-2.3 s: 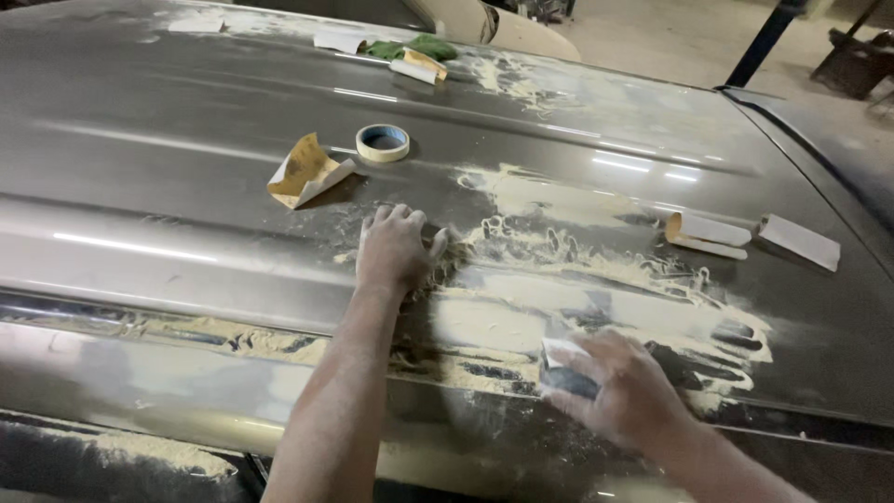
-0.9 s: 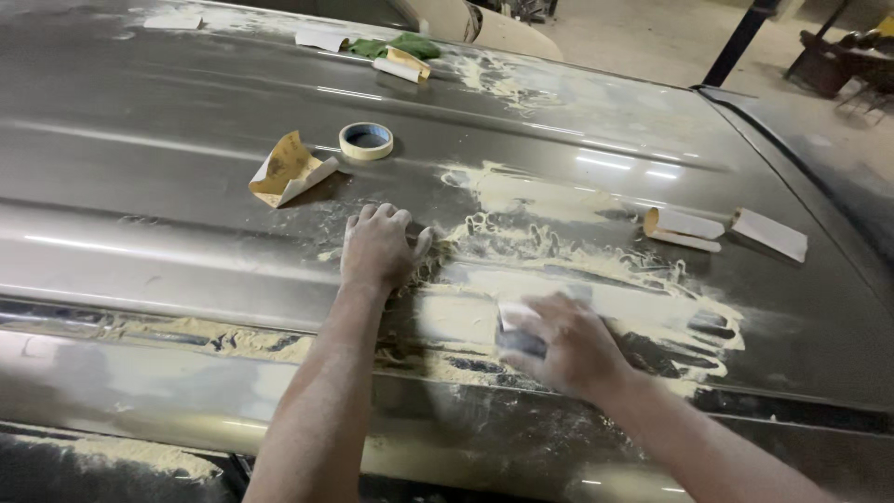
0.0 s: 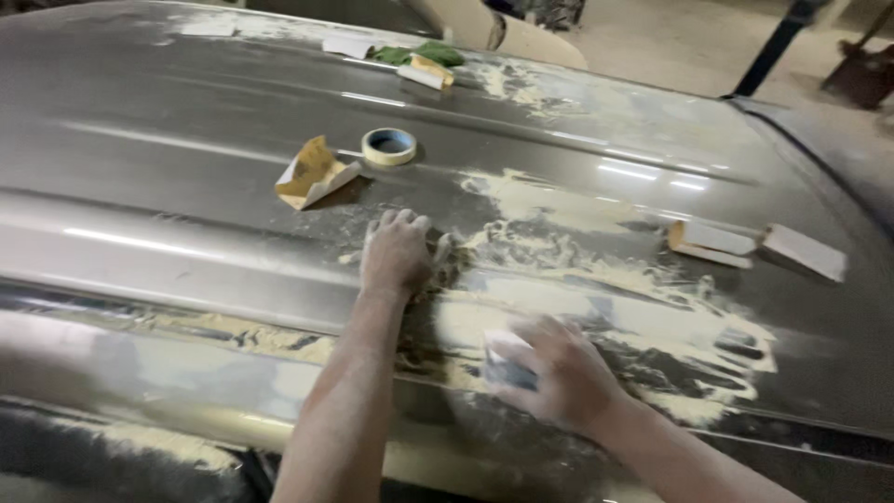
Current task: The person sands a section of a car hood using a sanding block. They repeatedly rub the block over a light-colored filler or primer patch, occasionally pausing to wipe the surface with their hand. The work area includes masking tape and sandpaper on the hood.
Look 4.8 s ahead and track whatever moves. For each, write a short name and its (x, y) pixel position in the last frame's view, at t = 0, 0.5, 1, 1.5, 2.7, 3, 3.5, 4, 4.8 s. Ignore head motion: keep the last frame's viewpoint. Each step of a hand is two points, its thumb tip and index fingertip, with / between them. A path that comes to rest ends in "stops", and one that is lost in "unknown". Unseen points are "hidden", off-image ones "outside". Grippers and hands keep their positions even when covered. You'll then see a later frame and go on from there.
dark sanding block wrapped in white sandpaper: (514, 365) (489, 360) (456, 325) (455, 324) (488, 328) (542, 366) (536, 341) (542, 346) (527, 335)
right hand: (494, 382)/(493, 335) (458, 378)/(461, 337) (441, 358)/(448, 317) (440, 358)/(445, 314) (477, 364)/(480, 323) (519, 388)/(520, 344) (527, 377)/(530, 334) (524, 379)/(532, 339) (516, 369)/(523, 324)

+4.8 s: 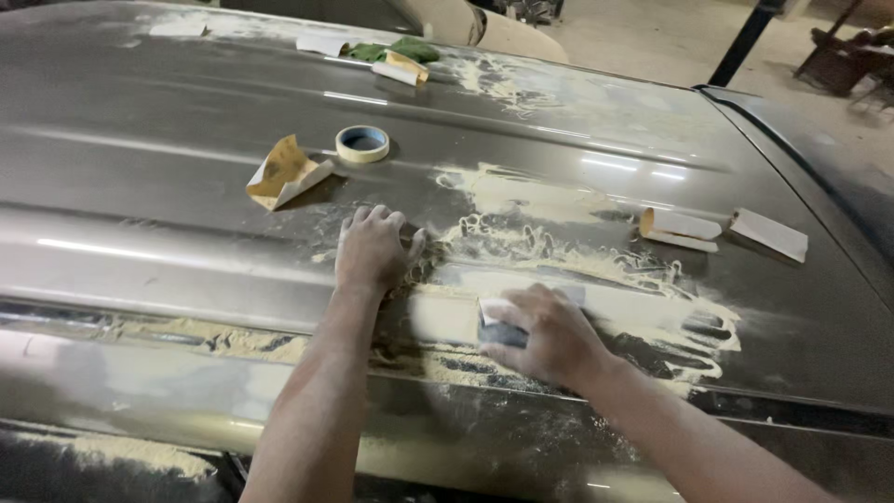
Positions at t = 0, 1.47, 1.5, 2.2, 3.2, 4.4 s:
dark sanding block wrapped in white sandpaper: (504, 327) (451, 342) (440, 329) (462, 361) (444, 330) (643, 364)
left hand: (423, 235)/(400, 227) (428, 231)/(404, 226) (429, 232)/(404, 227) (428, 229)/(405, 225) (430, 232)/(408, 227) (509, 361)/(449, 294)
right hand: (494, 361)/(501, 316) (425, 364)/(429, 320) (421, 359)/(426, 315) (436, 375)/(437, 329) (426, 359)/(431, 317) (636, 316)/(625, 315)

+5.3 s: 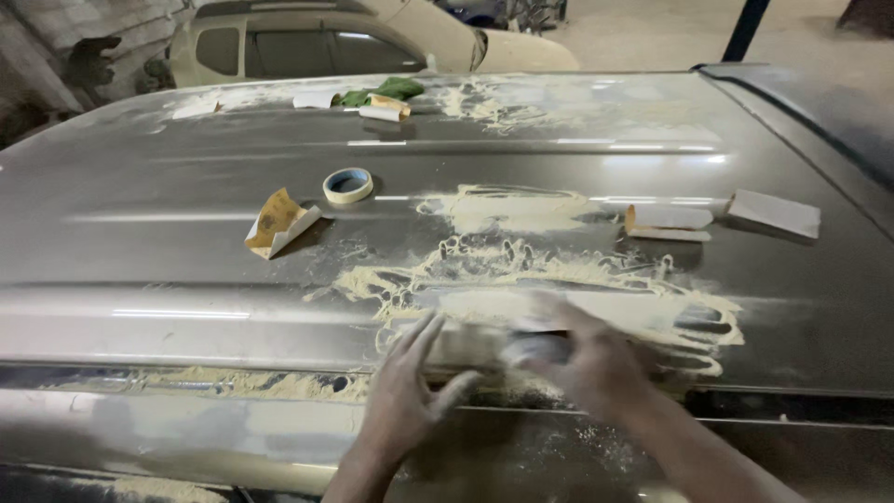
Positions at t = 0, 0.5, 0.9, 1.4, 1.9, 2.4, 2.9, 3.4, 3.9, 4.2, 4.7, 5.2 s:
dark sanding block wrapped in white sandpaper: (545, 345) (481, 364) (490, 373) (475, 379) (457, 361) (470, 393) (479, 395) (475, 353) (475, 363) (457, 310) (457, 351) (453, 354)
left hand: (476, 386)/(436, 313) (454, 407)/(431, 323) (475, 419)/(474, 323) (431, 392)/(459, 331) (418, 395)/(444, 340) (430, 409)/(454, 348) (451, 407)/(472, 351) (438, 377)/(462, 331) (426, 371)/(458, 317) (423, 329)/(445, 279) (435, 361)/(438, 306) (407, 359)/(431, 311)
right hand: (521, 363)/(535, 299) (495, 385)/(503, 304) (496, 410)/(492, 345) (480, 403)/(485, 346) (479, 405)/(480, 354) (481, 419)/(476, 361) (489, 418)/(488, 353) (498, 386)/(495, 338) (497, 389)/(491, 331) (479, 345)/(477, 297) (476, 361)/(468, 313) (467, 366)/(461, 323)

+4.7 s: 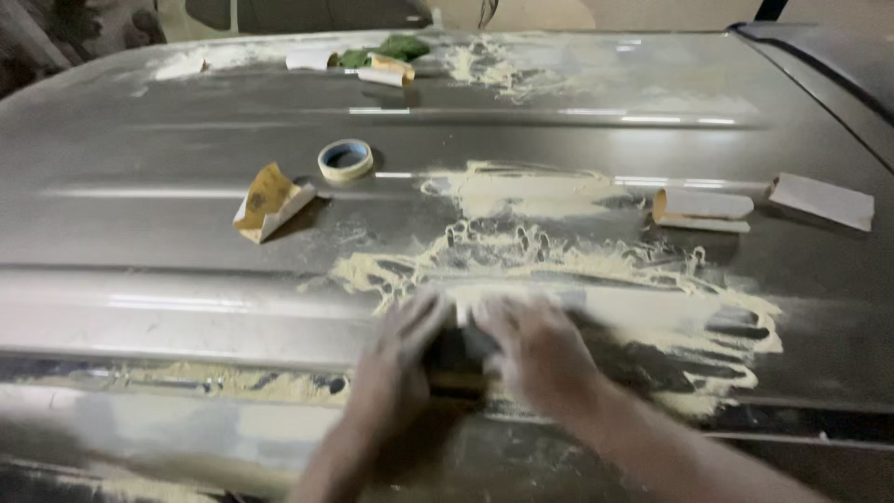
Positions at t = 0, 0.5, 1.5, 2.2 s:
dark sanding block wrapped in white sandpaper: (462, 340) (457, 343) (566, 214) (530, 306)
left hand: (439, 348)/(443, 291) (408, 347)/(435, 297) (532, 222)/(564, 178) (509, 329)/(516, 271)
right hand: (483, 351)/(475, 300) (472, 355)/(467, 310) (580, 236)/(580, 191) (678, 331)/(699, 296)

